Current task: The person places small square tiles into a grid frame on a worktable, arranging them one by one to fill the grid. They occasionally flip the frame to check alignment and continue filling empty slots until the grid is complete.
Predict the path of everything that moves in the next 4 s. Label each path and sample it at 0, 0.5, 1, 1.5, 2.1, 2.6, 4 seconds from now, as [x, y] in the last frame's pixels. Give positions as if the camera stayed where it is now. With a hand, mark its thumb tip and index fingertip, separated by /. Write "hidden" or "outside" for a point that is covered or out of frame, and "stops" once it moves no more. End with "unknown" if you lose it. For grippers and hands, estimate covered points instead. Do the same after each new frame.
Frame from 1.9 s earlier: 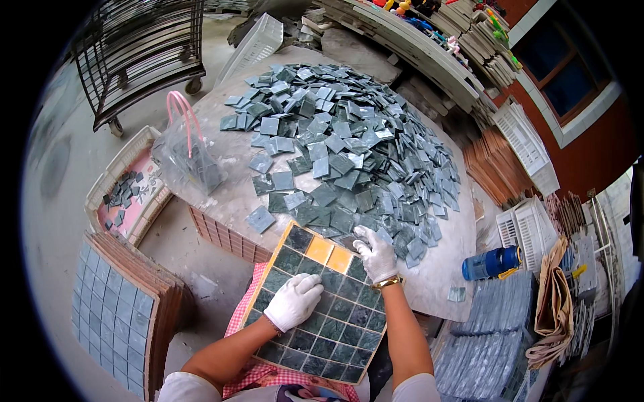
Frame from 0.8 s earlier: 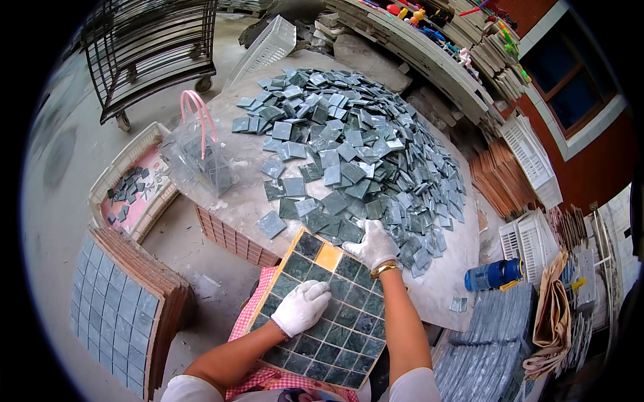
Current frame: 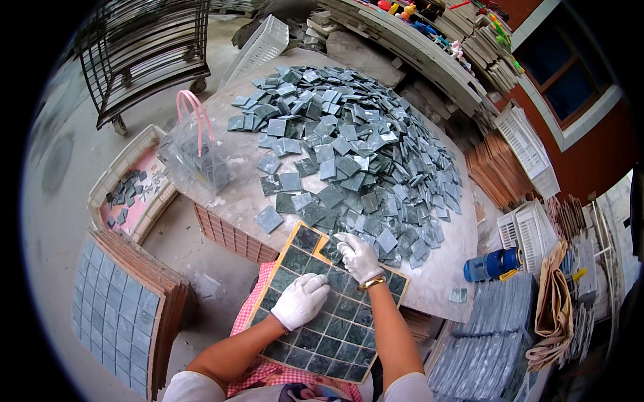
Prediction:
left hand: [324, 298]/[327, 290] [319, 297]/[324, 289] [291, 272]/[289, 243] [375, 310]/[377, 276] [320, 270]/[324, 242] [291, 310]/[294, 284] [288, 271]/[284, 244]
right hand: [338, 245]/[336, 238] [316, 259]/[322, 247] [339, 286]/[362, 263] [376, 336]/[383, 326] [370, 343]/[377, 335] [289, 338]/[310, 308] [339, 259]/[353, 241]

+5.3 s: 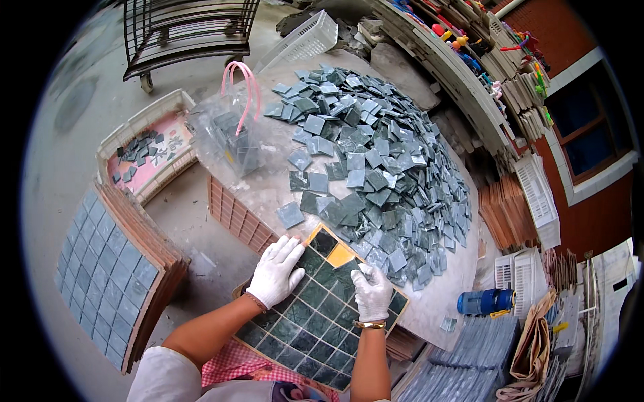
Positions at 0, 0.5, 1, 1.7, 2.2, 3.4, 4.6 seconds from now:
green square tile: [347, 270] [324, 311] hidden hidden hidden hidden hidden
green square tile: hidden hidden hidden [356, 208] [349, 246] [341, 255] [341, 255]
left hand: [302, 272]/[301, 246] [316, 304]/[319, 288] [205, 193]/[211, 183] [313, 277]/[316, 269] [314, 277]/[315, 268] [383, 340]/[397, 313] [364, 378]/[380, 357]
right hand: [354, 271]/[358, 267] [347, 301]/[341, 298] [357, 285]/[357, 276] [358, 211]/[364, 200] [339, 259]/[357, 237] [359, 361]/[365, 358] [369, 355]/[358, 336]

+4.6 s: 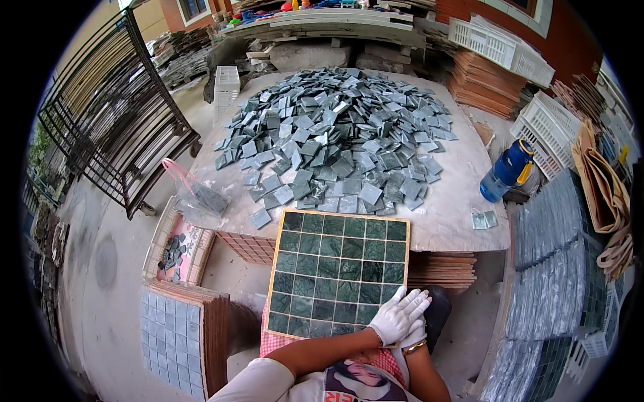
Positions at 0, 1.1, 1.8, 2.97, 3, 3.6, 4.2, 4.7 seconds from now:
yellow grid frame: [339, 273] [342, 277] [342, 277] [344, 279] [345, 279] [338, 279] [361, 282] [370, 286]
orange-brown grid tray: [249, 248] [249, 248] [249, 248] [249, 248] [249, 248] [249, 248] [263, 252] [254, 251]
left hand: [421, 325]/[425, 295] [416, 362]/[435, 336] [334, 336]/[331, 299] [352, 368]/[369, 360] [349, 367]/[363, 360] [284, 299]/[295, 306] [282, 247]/[269, 234] [268, 253]/[265, 248]
right hand: [425, 299]/[405, 287] [429, 301]/[402, 293] [429, 301]/[401, 294] [428, 301]/[402, 292] [429, 301]/[403, 291] [429, 303]/[404, 296] [438, 299]/[422, 294] [436, 301]/[423, 297]

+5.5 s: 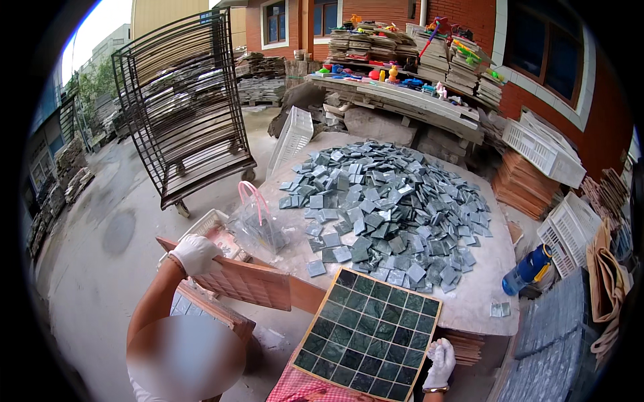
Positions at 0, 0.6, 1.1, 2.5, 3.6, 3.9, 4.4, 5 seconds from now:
yellow grid frame: [368, 335] [433, 348] hidden hidden [398, 318] [377, 333] [378, 324] [372, 332]
orange-brown grid tray: [233, 276] [358, 315] [367, 344] [374, 336] [391, 344] [356, 392] [374, 340] [389, 280]
left hand: [215, 266]/[214, 261] [309, 386]/[330, 374] [304, 340]/[302, 340] [323, 301]/[330, 305] [324, 292]/[337, 280] [320, 320]/[338, 311] [339, 287]/[345, 272] [350, 288]/[354, 275]
right hand: [441, 344]/[440, 339] [409, 352]/[393, 332] [407, 365]/[403, 365] [422, 351]/[419, 340] [450, 327]/[450, 316] [433, 334]/[436, 326] [433, 301]/[440, 288] [418, 306]/[424, 297]

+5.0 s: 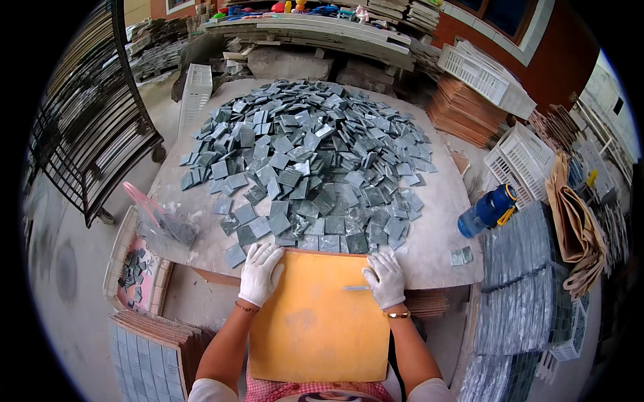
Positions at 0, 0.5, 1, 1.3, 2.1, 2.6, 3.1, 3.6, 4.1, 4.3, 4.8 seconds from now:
yellow grid frame: [320, 317] [319, 318] [322, 317] [319, 318] [342, 180] [334, 180] [329, 178] stops
orange-brown grid tray: [322, 253] [327, 255] [327, 255] [327, 255] [327, 255] [327, 255] [327, 318] [336, 320] [326, 316] stops
left hand: [281, 269]/[281, 253] [271, 313]/[270, 296] [262, 351]/[260, 336] [249, 347]/[245, 324] [273, 228]/[265, 212] [307, 223]/[285, 200] [376, 296]/[373, 256] [378, 333]/[377, 293] [372, 384]/[386, 355] [316, 372]/[310, 343] [293, 363]/[277, 332]
right hand: [365, 270]/[370, 258] [345, 314]/[341, 297] [371, 348]/[389, 327] [369, 359]/[389, 332] [386, 244]/[401, 227] [386, 213]/[402, 205] [407, 329]/[411, 324] [389, 322]/[393, 319] [396, 324]/[399, 319] [397, 325]/[399, 321] [396, 321]/[401, 315]

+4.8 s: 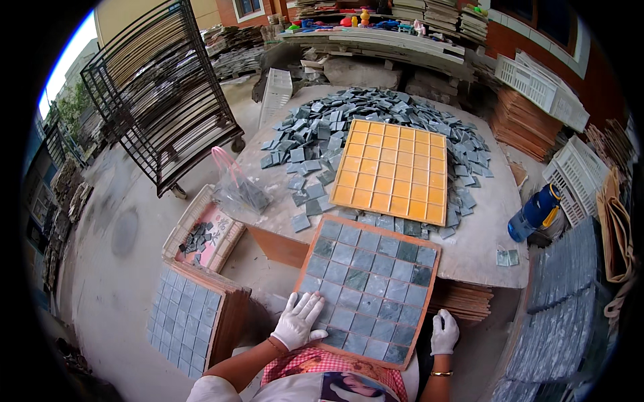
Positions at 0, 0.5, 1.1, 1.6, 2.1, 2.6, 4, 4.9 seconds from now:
orange-brown grid tray: [366, 291] [362, 291] [365, 290] [362, 291] [365, 291] [364, 289] [186, 322] [190, 321]
left hand: [327, 333]/[321, 300] [354, 246]/[338, 219] [340, 268]/[319, 240] [308, 277]/[316, 280] [314, 273]/[321, 273] [314, 276]/[324, 276] [171, 356]/[173, 350] [164, 343]/[164, 357]
right hand: [436, 317]/[442, 312] [433, 318]/[438, 313] [434, 318]/[439, 313] [429, 321]/[432, 318] [422, 271]/[430, 257] [423, 283]/[442, 264] [413, 300]/[412, 301] [396, 316]/[399, 311]

